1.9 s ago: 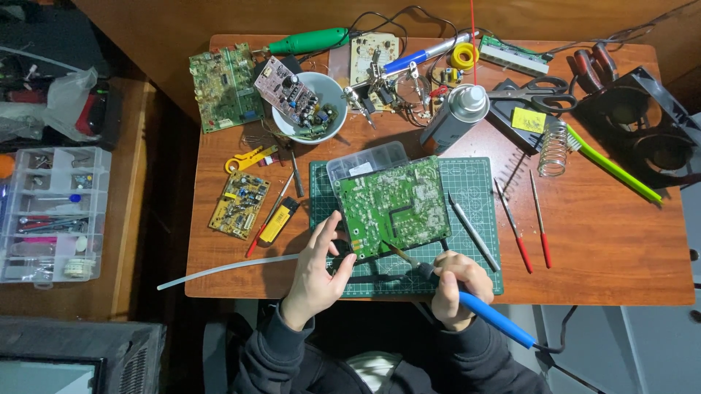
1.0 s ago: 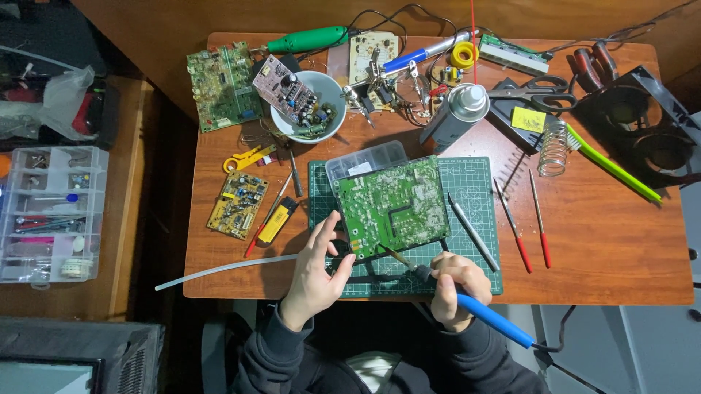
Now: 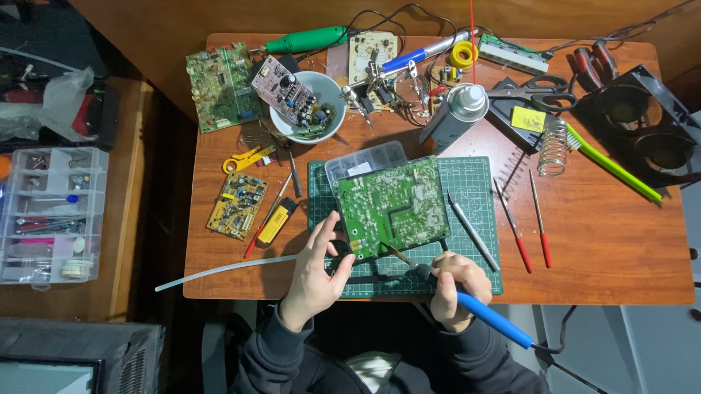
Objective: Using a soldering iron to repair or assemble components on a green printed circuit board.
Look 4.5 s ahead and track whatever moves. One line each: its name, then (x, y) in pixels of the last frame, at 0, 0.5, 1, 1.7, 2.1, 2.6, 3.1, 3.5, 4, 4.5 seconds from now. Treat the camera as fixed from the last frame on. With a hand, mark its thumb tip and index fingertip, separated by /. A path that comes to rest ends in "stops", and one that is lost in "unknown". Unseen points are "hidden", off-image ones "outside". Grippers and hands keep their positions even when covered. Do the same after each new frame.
blue-handled soldering iron: (463, 298) (462, 299) (458, 298) (463, 299) (458, 298) (461, 303) (462, 303) (462, 303) (474, 304) (479, 304)
right hand: (444, 272)/(439, 280) (442, 272)/(437, 278) (441, 273)/(435, 279) (445, 274)/(441, 280) (441, 275)/(435, 280) (442, 279)/(436, 282) (443, 279)/(436, 285) (443, 278)/(437, 285) (459, 277)/(451, 281) (461, 276)/(455, 282)

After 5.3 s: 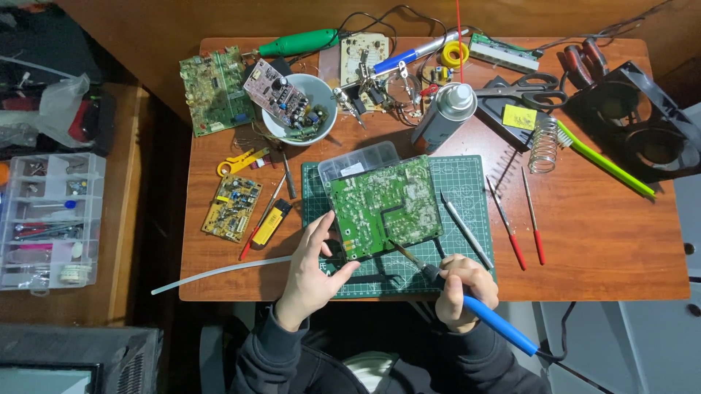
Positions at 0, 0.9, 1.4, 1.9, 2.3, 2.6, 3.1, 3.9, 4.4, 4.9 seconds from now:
blue-handled soldering iron: (468, 302) (462, 281) (467, 280) (464, 275) (460, 271) stops
left hand: (355, 264)/(331, 215) (351, 263)/(340, 217) (350, 262)/(344, 219) (351, 263)/(348, 221) (350, 263)/(351, 226) (349, 263)/(352, 228) stops
right hand: (453, 275)/(445, 279) (446, 254)/(439, 261) (451, 256)/(446, 255) (444, 245)/(445, 246) (441, 241)/(441, 241) (443, 245)/(444, 244) (441, 244)/(444, 244) (442, 244)/(445, 245) (442, 244)/(443, 245) (449, 247)/(447, 243)

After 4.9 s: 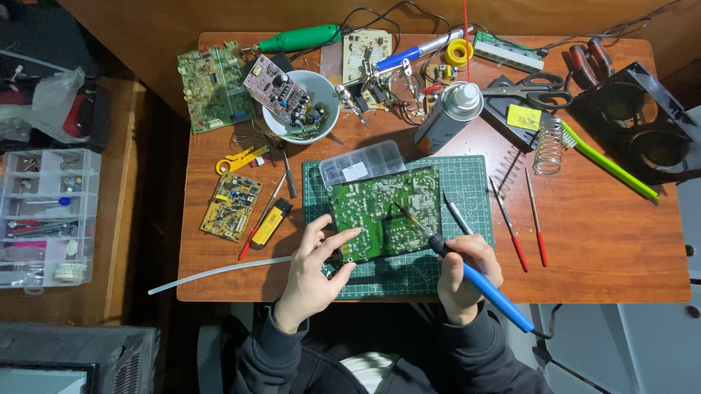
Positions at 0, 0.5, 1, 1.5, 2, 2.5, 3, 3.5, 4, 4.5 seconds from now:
blue-handled soldering iron: (468, 271) (466, 271) (468, 274) (469, 275) (467, 277) (468, 278) (466, 278) (463, 278) (505, 294) (524, 291)
left hand: (352, 264)/(358, 233) (351, 264)/(357, 233) (352, 264)/(358, 233) (350, 264)/(358, 234) (352, 265)/(359, 235) (350, 264)/(357, 232) (352, 264)/(358, 234) (351, 264)/(357, 234) (351, 261)/(349, 228) (352, 263)/(342, 224)
right hand: (452, 249)/(450, 244) (447, 249)/(446, 243) (450, 251)/(448, 246) (452, 250)/(449, 246) (451, 247)/(447, 247) (450, 249)/(448, 249) (448, 251)/(447, 249) (444, 248)/(442, 248) (496, 266)/(485, 271) (520, 264)/(506, 271)

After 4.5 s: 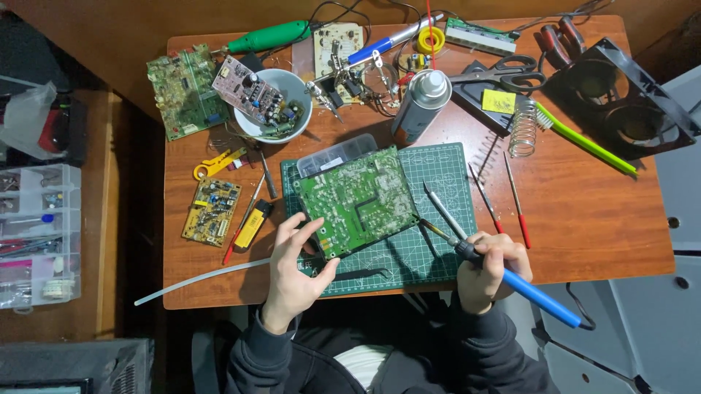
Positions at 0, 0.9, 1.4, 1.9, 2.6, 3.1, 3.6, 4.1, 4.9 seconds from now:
blue-handled soldering iron: (505, 275) (499, 276) (496, 278) (496, 284) (478, 286) (460, 281) (452, 282) stops
left hand: (335, 259)/(321, 221) (326, 262)/(305, 217) (333, 253)/(303, 202) (337, 254)/(305, 202) (329, 251)/(304, 203) (327, 253)/(309, 214) (327, 255)/(312, 217) (327, 251)/(323, 220) (323, 252)/(326, 226)
right hand: (499, 248)/(487, 256) (489, 249)/(479, 255) (487, 250)/(475, 255) (486, 257)/(475, 262) (464, 264)/(454, 267) (439, 257)/(436, 260) (432, 262)/(430, 260) (437, 261)/(433, 261) (431, 260)/(426, 260)

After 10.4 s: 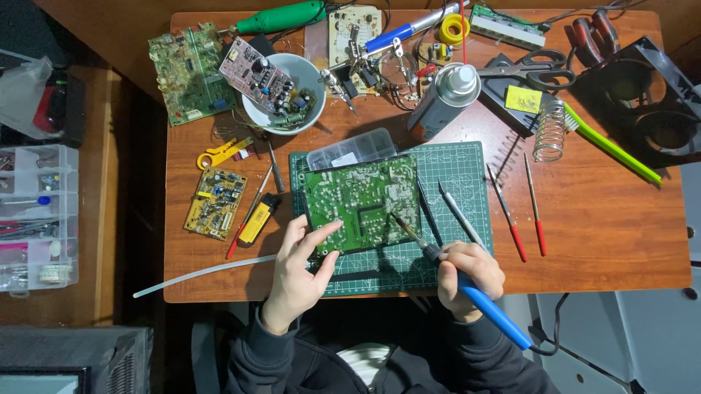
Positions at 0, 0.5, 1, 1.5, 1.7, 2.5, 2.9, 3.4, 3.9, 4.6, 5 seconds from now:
blue-handled soldering iron: (466, 286) (464, 286) (470, 288) (466, 291) (460, 290) (469, 300) (469, 304) (478, 307) (484, 308) (495, 306) (495, 304)
black curved-tip tweezers: (353, 276) (353, 276) (353, 276) (353, 276) (353, 276) (353, 276) (353, 276) (353, 276) (353, 276) (359, 268) (340, 268)
left hand: (332, 253)/(338, 226) (332, 252)/(338, 225) (333, 252)/(338, 226) (333, 253)/(338, 226) (333, 254)/(339, 227) (333, 253)/(337, 226) (337, 253)/(338, 224) (338, 252)/(336, 223) (340, 257)/(332, 224) (350, 268)/(369, 268) (335, 274)/(350, 271)
right hand: (443, 259)/(440, 262) (440, 258)/(438, 261) (449, 261)/(444, 262) (444, 261)/(440, 267) (438, 261)/(433, 265) (448, 269)/(442, 274) (447, 275)/(440, 280) (456, 277)/(449, 283) (465, 277)/(458, 285) (477, 274)/(470, 280) (476, 272)/(470, 279)

